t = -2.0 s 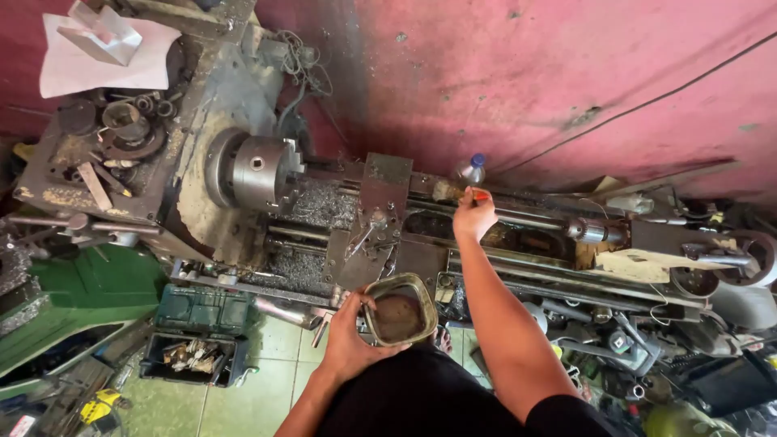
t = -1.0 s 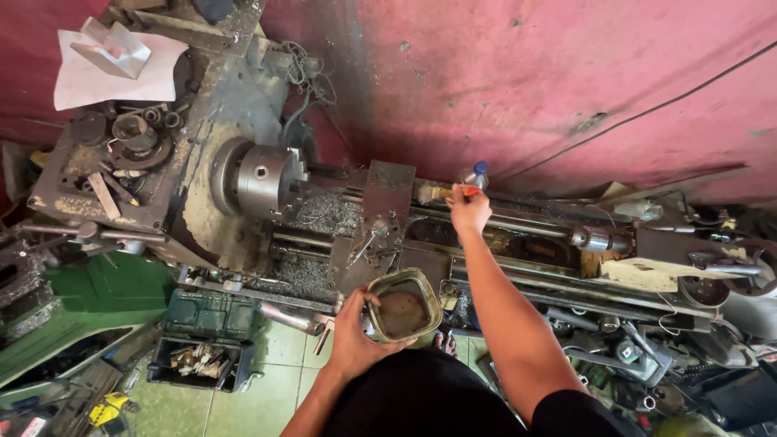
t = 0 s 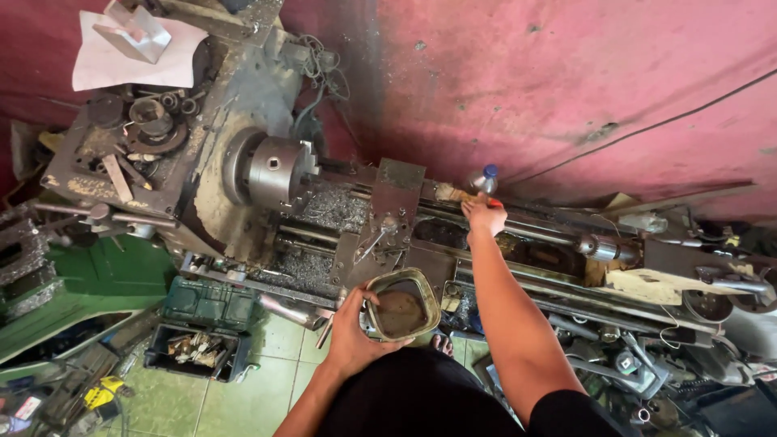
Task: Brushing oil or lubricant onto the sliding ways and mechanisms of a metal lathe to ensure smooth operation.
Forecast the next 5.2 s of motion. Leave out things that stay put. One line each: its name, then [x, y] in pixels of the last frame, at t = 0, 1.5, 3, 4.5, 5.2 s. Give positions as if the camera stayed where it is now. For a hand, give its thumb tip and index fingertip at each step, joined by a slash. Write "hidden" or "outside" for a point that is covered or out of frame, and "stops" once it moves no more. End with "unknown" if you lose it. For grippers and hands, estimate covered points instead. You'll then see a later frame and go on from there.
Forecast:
orange-handled paintbrush: [469, 198] [467, 203] [455, 206] [504, 237] [536, 250]
square plastic oil container: [402, 305] [398, 307] [398, 321] [428, 322] [432, 321]
left hand: [407, 340]/[379, 304] [404, 343]/[374, 309] [405, 354]/[376, 318] [431, 358]/[406, 317] [435, 358]/[409, 318]
right hand: [477, 196]/[483, 198] [478, 197]/[477, 204] [456, 206]/[457, 205] [514, 253]/[499, 234] [541, 250]/[539, 248]

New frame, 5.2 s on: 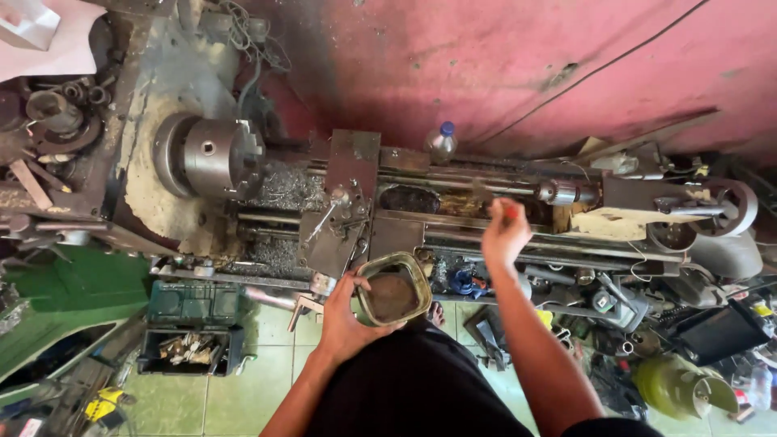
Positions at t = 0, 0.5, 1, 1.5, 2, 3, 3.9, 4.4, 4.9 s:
orange-handled paintbrush: [495, 204] [452, 219] [539, 233] [424, 204] [455, 209] [406, 202] [523, 228] [559, 229] [425, 205]
square plastic oil container: [393, 289] [404, 290] [406, 289] [396, 297] [388, 296] [397, 306] [404, 301] [399, 305] [391, 307]
left hand: [399, 324]/[370, 289] [405, 327]/[375, 289] [404, 326]/[378, 287] [396, 334]/[368, 294] [389, 332]/[358, 294] [399, 342]/[368, 305] [407, 339]/[378, 299] [400, 342]/[371, 305] [394, 342]/[362, 306]
right hand: [501, 203]/[499, 201] [453, 216]/[454, 221] [543, 228]/[545, 232] [424, 200]/[424, 200] [449, 206]/[457, 210] [407, 197]/[408, 198] [528, 221]/[531, 227] [563, 226]/[566, 228] [428, 193]/[425, 195]

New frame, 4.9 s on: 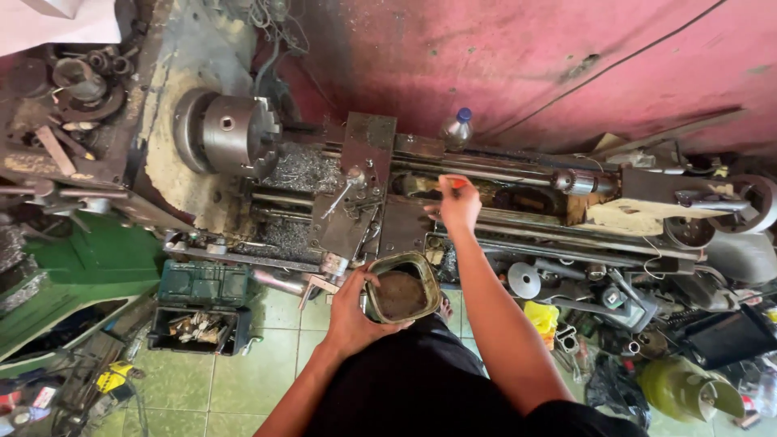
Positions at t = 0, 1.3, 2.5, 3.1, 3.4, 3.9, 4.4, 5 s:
orange-handled paintbrush: [439, 191] [428, 190] [458, 197] [415, 192] [452, 200] [433, 162] [423, 191] [429, 159]
square plastic oil container: [403, 289] [398, 285] [411, 285] [407, 283] [406, 279] [402, 281] [393, 284] [388, 282]
right hand: [443, 179]/[440, 181] [432, 184]/[428, 186] [470, 197]/[464, 195] [420, 190]/[415, 193] [463, 199]/[452, 201] [432, 164]/[431, 157] [435, 191]/[426, 188] [433, 162]/[430, 153]

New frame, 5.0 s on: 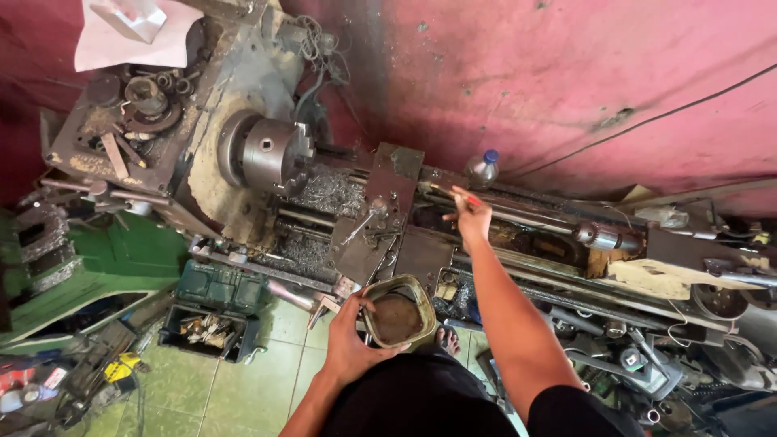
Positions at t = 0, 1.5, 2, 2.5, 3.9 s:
orange-handled paintbrush: [453, 194] [439, 216] [439, 210] [452, 196] [441, 208]
right hand: [456, 199]/[455, 188] [440, 218]/[434, 216] [444, 208]/[437, 207] [452, 196]/[448, 192] [443, 210]/[438, 207]

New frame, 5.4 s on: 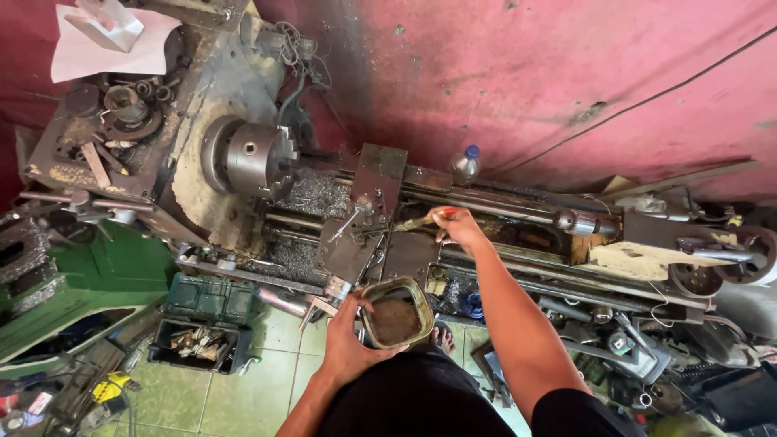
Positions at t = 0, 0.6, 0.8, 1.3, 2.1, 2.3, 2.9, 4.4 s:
orange-handled paintbrush: [425, 220] [430, 203] [425, 219] [426, 190] [437, 229] [470, 238] [549, 258] [543, 258]
square plastic oil container: [397, 313] [394, 313] [393, 311] [387, 309] [396, 298] [405, 297] [406, 299] [413, 304]
left hand: [402, 347]/[373, 312] [400, 345]/[371, 312] [398, 343]/[370, 311] [392, 341]/[365, 308] [398, 330]/[375, 292] [404, 331]/[382, 293] [402, 337]/[379, 296] [408, 339]/[385, 301]
right hand: [432, 217]/[427, 217] [431, 207]/[425, 200] [430, 220]/[422, 219] [429, 188]/[429, 184] [440, 225]/[438, 225] [471, 234]/[470, 238] [555, 257]/[559, 265] [551, 255]/[554, 259]

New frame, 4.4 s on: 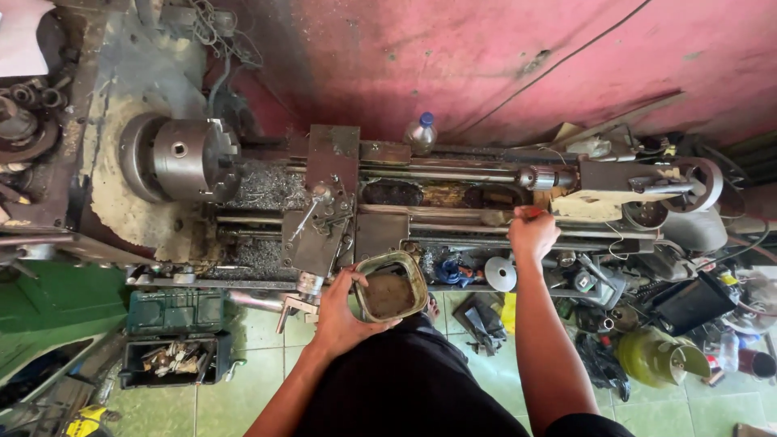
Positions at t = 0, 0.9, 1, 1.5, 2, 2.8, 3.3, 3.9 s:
orange-handled paintbrush: [510, 216] [444, 219] [456, 221] [534, 223] [452, 227] [504, 222] [470, 204] [383, 200]
square plastic oil container: [391, 286] [397, 290] [397, 291] [399, 292] [400, 297] [396, 294] [388, 293] [379, 298]
right hand: [517, 213]/[520, 216] [446, 215]/[445, 219] [460, 217]/[459, 219] [537, 216]/[536, 215] [444, 232]/[445, 231] [511, 225]/[510, 228] [465, 215]/[467, 217] [387, 198]/[395, 198]

